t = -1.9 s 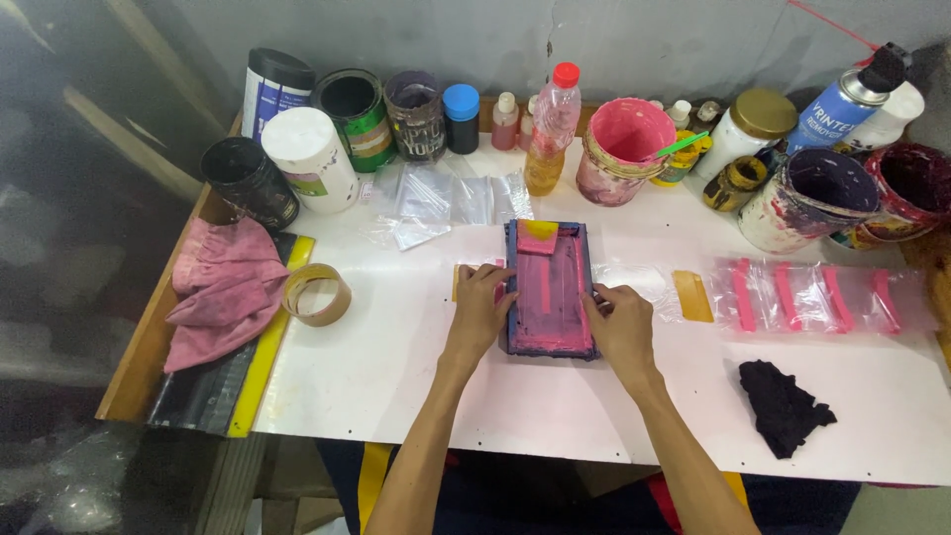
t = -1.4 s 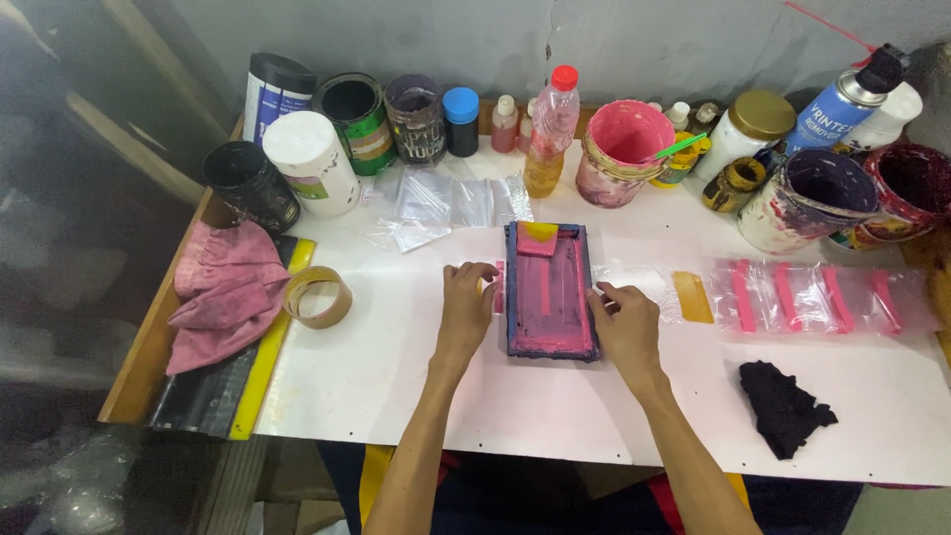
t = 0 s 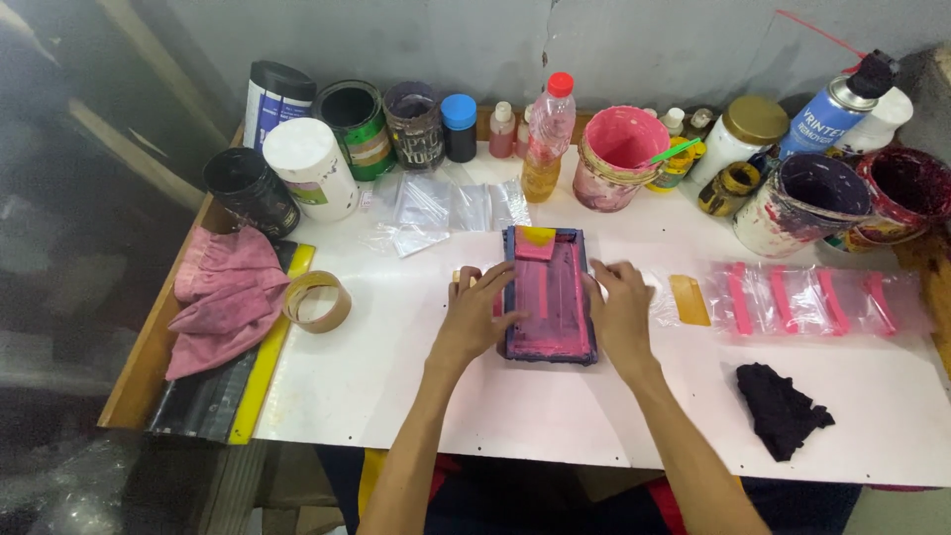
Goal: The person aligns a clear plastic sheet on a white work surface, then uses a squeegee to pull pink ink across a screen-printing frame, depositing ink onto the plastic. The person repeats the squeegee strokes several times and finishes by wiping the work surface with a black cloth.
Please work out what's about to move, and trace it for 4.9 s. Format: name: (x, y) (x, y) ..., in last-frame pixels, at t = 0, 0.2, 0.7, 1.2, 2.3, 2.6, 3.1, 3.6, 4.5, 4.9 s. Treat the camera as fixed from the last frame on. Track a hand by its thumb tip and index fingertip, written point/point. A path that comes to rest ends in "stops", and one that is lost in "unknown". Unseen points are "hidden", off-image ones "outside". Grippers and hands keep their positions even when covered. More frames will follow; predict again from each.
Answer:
small yellow squeegee: (533, 242) (533, 242) (530, 243) (531, 246) (539, 252) (535, 259) (534, 253) (532, 263) (543, 270) (526, 250)
left hand: (522, 317)/(518, 277) (532, 342)/(515, 280) (533, 372)/(514, 286) stops
right hand: (586, 276)/(587, 265) (556, 244)/(550, 232) (532, 240)/(528, 229) (543, 246)/(534, 240) (551, 251)/(542, 249) (546, 257)/(537, 254) (548, 253)/(536, 250) (542, 260)/(539, 267) (552, 272)/(544, 267) (538, 251)/(530, 253)

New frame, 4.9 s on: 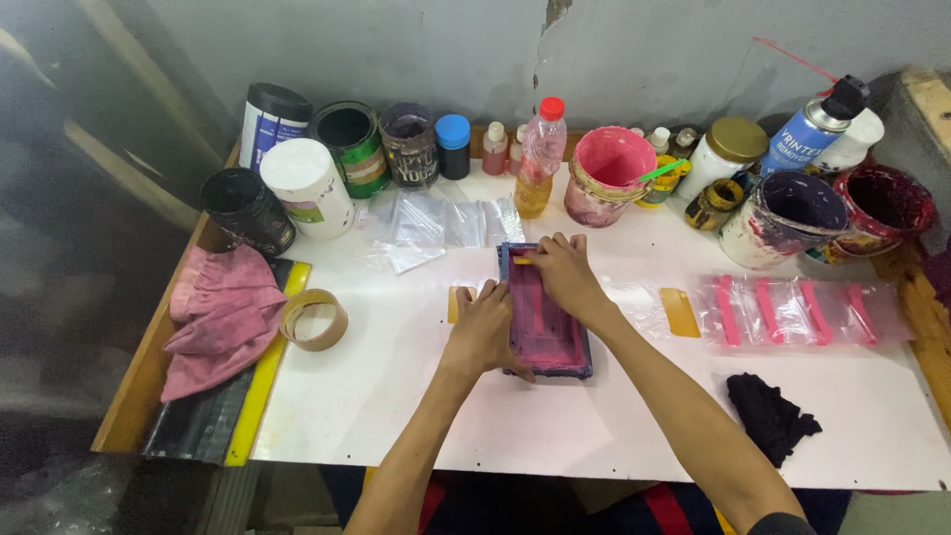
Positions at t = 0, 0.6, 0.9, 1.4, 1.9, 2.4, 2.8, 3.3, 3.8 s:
small yellow squeegee: (525, 262) (534, 355) (551, 289) (554, 277) (553, 356) (528, 258) (532, 314) (545, 314) (537, 261)
right hand: (536, 262)/(528, 264) (549, 356)/(536, 352) (554, 287)/(547, 284) (559, 275)/(546, 274) (568, 361)/(559, 362) (537, 256)/(532, 259) (554, 327)/(542, 319) (554, 317)/(544, 311) (546, 261)/(537, 252)

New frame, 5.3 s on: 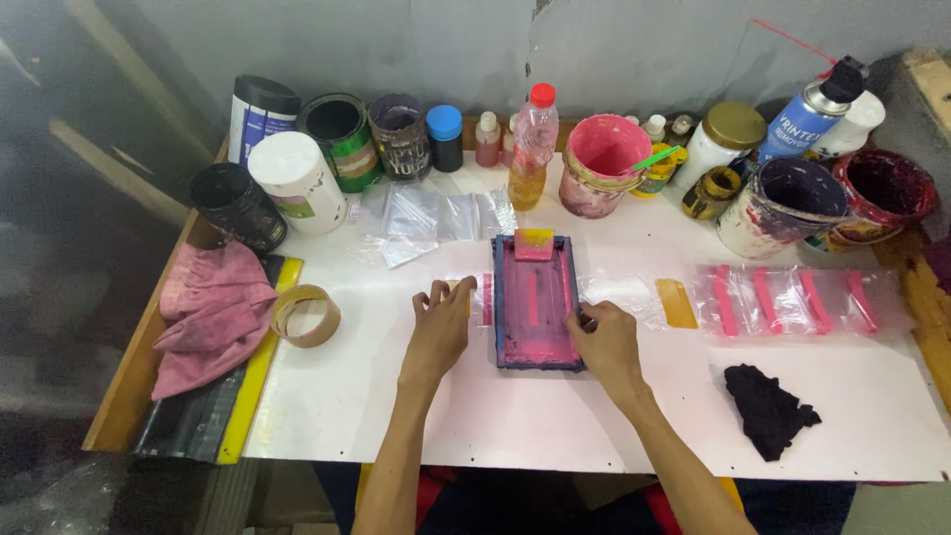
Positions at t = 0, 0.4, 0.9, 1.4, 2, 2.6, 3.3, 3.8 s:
blue screen-printing frame with pink ink: (536, 303) (545, 296) (608, 304) (580, 303) stops
right hand: (571, 318)/(575, 311) (583, 310)/(583, 305) (645, 321)/(649, 317) (617, 317)/(621, 310) stops

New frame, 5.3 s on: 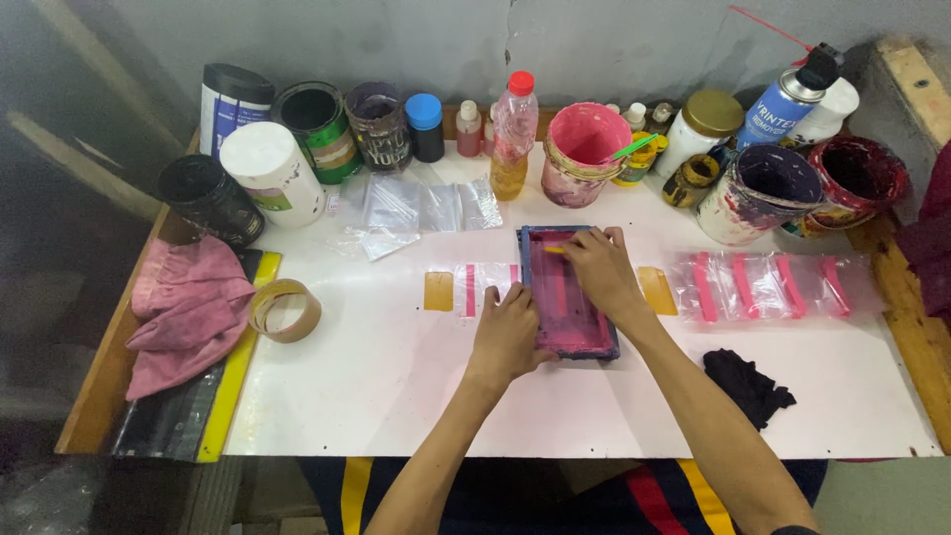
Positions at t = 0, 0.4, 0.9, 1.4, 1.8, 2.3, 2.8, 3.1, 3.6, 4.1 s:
small yellow squeegee: (557, 253) (557, 252) (557, 241) (552, 250) (556, 315) (562, 251) (551, 247) (553, 291) (561, 321) (546, 244)
right hand: (564, 254)/(561, 252) (569, 250)/(561, 251) (570, 239)/(565, 239) (562, 249)/(560, 252) (572, 322)/(566, 318) (572, 251)/(564, 251) (561, 246)/(557, 247) (564, 294)/(560, 293) (585, 332)/(574, 325) (556, 241)/(552, 248)

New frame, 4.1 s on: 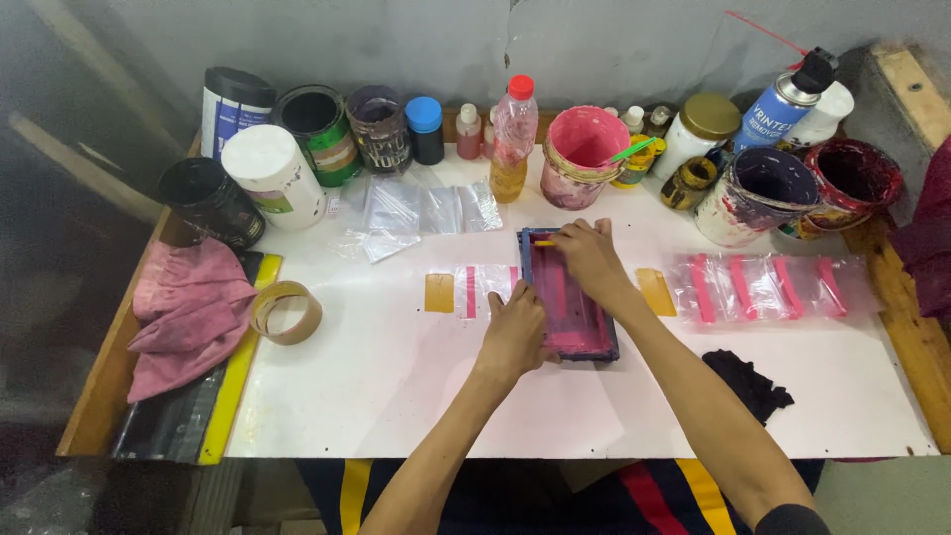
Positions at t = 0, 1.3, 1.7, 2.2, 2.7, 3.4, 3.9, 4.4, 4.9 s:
blue screen-printing frame with pink ink: (568, 294) (567, 298) (561, 299) (561, 296) (564, 299) (571, 295) (574, 299) (574, 295) (659, 287)
small yellow squeegee: (547, 245) (571, 248) (569, 309) (571, 307) (555, 268) (575, 261) (667, 264) stops
left hand: (549, 358)/(535, 313) (554, 366)/(541, 311) (549, 366)/(540, 314) (549, 364)/(541, 313) (552, 372)/(538, 313) (564, 364)/(540, 314) (450, 324)/(462, 306) (446, 328)/(461, 313) (443, 327)/(459, 310)
right hand: (557, 242)/(553, 249) (573, 246)/(566, 250) (585, 313)/(575, 314) (586, 303)/(574, 299) (564, 254)/(553, 260) (571, 245)/(560, 239) (614, 274)/(616, 271) (608, 310)/(617, 303) (699, 312)/(702, 304)

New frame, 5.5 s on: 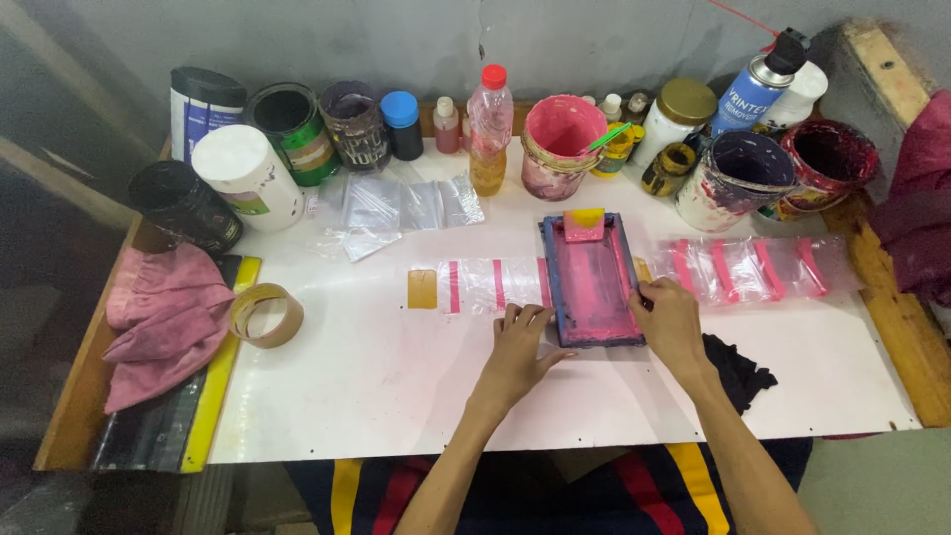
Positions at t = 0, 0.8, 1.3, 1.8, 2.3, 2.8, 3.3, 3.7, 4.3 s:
small yellow squeegee: (584, 224) (584, 224) (584, 224) (584, 224) (584, 224) (584, 224) (575, 226) (559, 243) (560, 273)
right hand: (632, 297)/(633, 291) (628, 299)/(634, 294) (628, 301)/(636, 293) (630, 299)/(638, 291) (631, 300)/(639, 292) (638, 278)/(640, 274) (588, 225)/(572, 217) (588, 249)/(580, 249) (586, 287)/(577, 284)

